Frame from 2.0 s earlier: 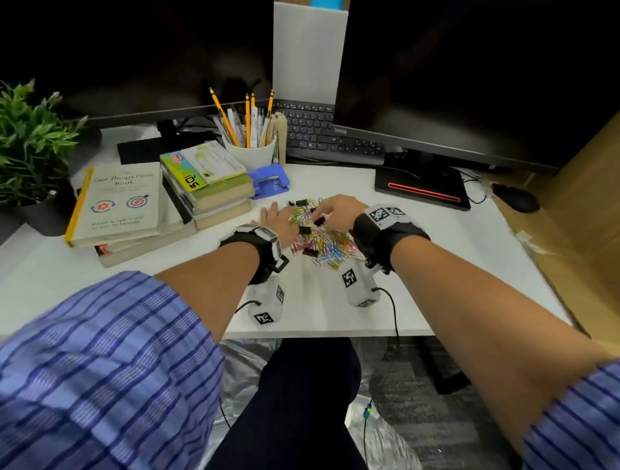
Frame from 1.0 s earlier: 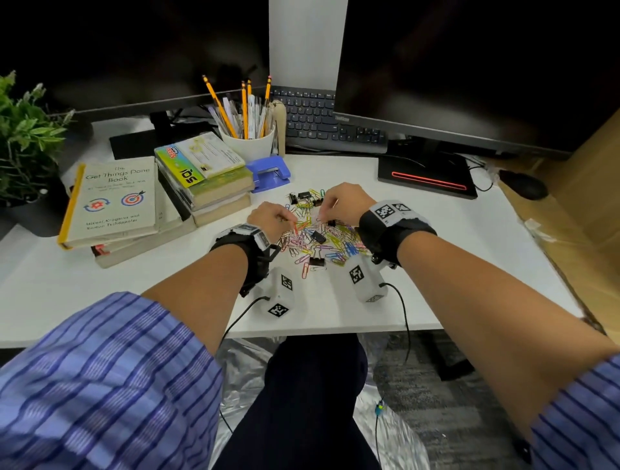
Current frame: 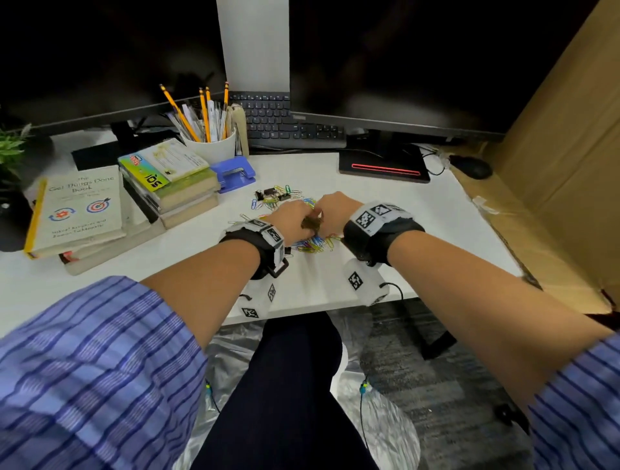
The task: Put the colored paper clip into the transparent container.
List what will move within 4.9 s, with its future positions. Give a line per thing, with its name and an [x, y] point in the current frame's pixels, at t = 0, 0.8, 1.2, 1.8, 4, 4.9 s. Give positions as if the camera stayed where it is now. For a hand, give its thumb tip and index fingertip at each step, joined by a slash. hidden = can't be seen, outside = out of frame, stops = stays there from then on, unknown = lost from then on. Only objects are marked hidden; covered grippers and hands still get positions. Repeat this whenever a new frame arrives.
left hand: [313, 233]/[316, 222] [300, 219]/[303, 220] [306, 216]/[308, 216] [348, 191]/[346, 191] [273, 220]/[271, 215] [287, 221]/[271, 214]
right hand: [321, 235]/[318, 224] [343, 199]/[341, 198] [367, 200]/[361, 193] [372, 214]/[377, 203] [322, 220]/[321, 215] [347, 218]/[333, 212]

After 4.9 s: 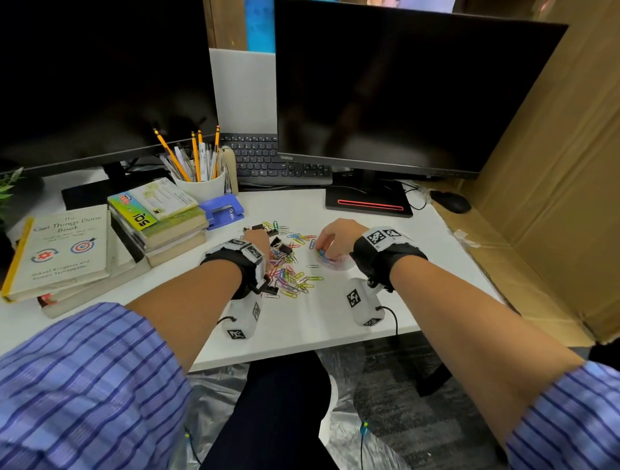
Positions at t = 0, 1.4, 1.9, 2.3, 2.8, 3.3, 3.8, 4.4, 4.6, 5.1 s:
bunch of colored paper clips: [289, 273] [289, 273] [289, 273] [289, 273] [275, 268] [268, 260] [276, 258] [301, 268] stops
left hand: [274, 257]/[258, 250] [340, 242]/[344, 235] [311, 249]/[315, 244] [287, 243]/[287, 245] [265, 285]/[244, 252] [265, 272]/[266, 260] [270, 265]/[268, 267] [272, 262]/[265, 259] [275, 259]/[269, 259] [331, 250]/[329, 249]
right hand: [332, 253]/[319, 248] [359, 237]/[360, 246] [317, 244]/[323, 245] [320, 230]/[318, 233] [295, 291]/[305, 277] [282, 272]/[276, 266] [283, 264]/[282, 265] [343, 238]/[342, 237] [343, 247]/[344, 245] [350, 244]/[350, 244]

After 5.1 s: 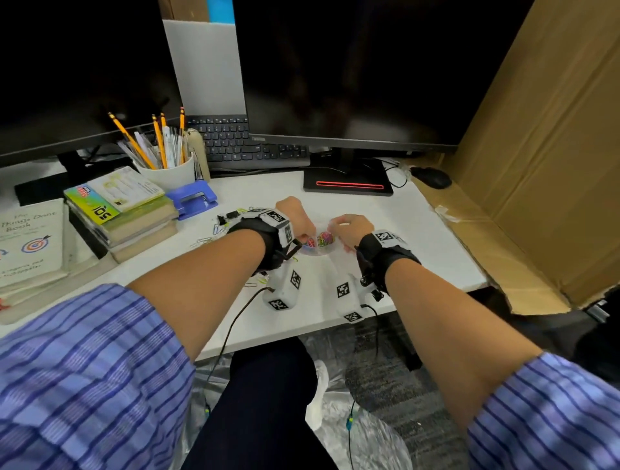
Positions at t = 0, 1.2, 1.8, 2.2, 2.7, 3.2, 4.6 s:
bunch of colored paper clips: [280, 255] [280, 255] [250, 240] [254, 237] [257, 243] [271, 254] [271, 254]
left hand: [309, 234]/[306, 232] [262, 217]/[265, 212] [241, 247]/[238, 234] [248, 246]/[242, 238] [239, 240]/[239, 234] [246, 245]/[235, 236] [314, 229]/[305, 227]
right hand: [329, 226]/[330, 226] [321, 202]/[324, 203] [261, 242]/[249, 232] [255, 246]/[255, 241] [266, 234]/[261, 238] [306, 226]/[299, 227] [330, 235]/[327, 239]

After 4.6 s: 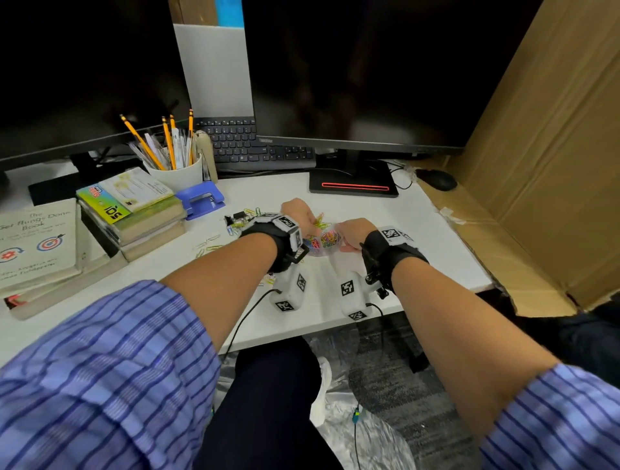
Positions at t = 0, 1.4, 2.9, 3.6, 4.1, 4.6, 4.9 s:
small bunch of mostly yellow paper clips: [319, 222] hidden hidden hidden [294, 221] [336, 236] [337, 238]
left hand: [320, 230]/[311, 228] [248, 228]/[245, 225] [251, 241]/[248, 239] [258, 231]/[252, 228] [290, 225]/[286, 232] [331, 232]/[327, 234] [333, 231]/[326, 228]
right hand: [335, 236]/[332, 240] [317, 209]/[324, 216] [277, 233]/[272, 227] [312, 226]/[307, 222] [330, 228]/[334, 226] [343, 216]/[335, 230] [337, 222]/[339, 228]

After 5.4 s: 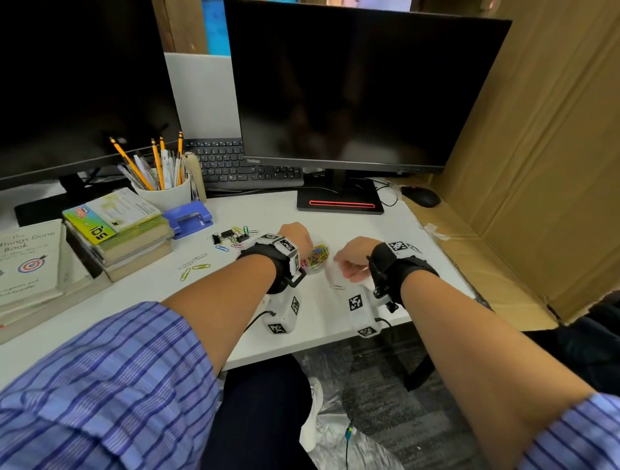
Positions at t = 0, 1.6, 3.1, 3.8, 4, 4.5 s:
bunch of colored paper clips: [273, 278] [273, 278] [250, 284] [275, 283] stops
left hand: [308, 245]/[307, 245] [226, 266]/[202, 252] [236, 279]/[229, 264] [259, 276]/[258, 270] [258, 269]/[257, 270] [256, 265]/[251, 271]
right hand: [333, 260]/[339, 268] [264, 244]/[266, 245] [248, 271]/[247, 268] [268, 249]/[270, 247] [292, 244]/[296, 247] [301, 257]/[302, 255]

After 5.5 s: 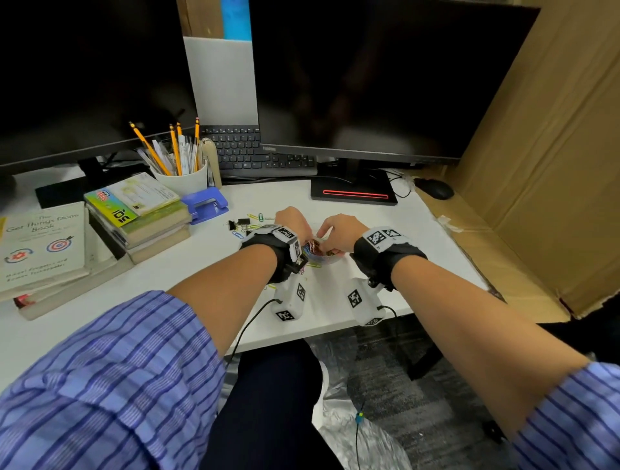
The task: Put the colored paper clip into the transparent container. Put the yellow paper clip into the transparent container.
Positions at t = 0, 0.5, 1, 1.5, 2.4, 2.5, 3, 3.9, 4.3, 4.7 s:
black binder clip: [278, 269] [278, 269] [286, 258] [283, 246] [273, 229] [269, 224] [195, 240] hidden hidden hidden
black binder clip: [287, 253] [287, 253] [289, 246] [278, 250] [276, 238] [267, 234] hidden hidden hidden hidden
left hand: [307, 231]/[312, 235] [267, 242]/[270, 236] [281, 256]/[283, 247] [280, 261]/[280, 245] [281, 251]/[276, 236] [278, 247]/[270, 233] [203, 241]/[199, 239] [218, 224]/[217, 210] [237, 227]/[234, 226] [241, 230]/[234, 219]
right hand: [322, 247]/[320, 236] [336, 241]/[333, 230] [302, 262]/[298, 260] [302, 236]/[297, 237] [281, 236]/[286, 228] [276, 232]/[282, 228] [212, 248]/[218, 240] [252, 224]/[243, 217] [243, 233]/[243, 221] [255, 234]/[246, 220]

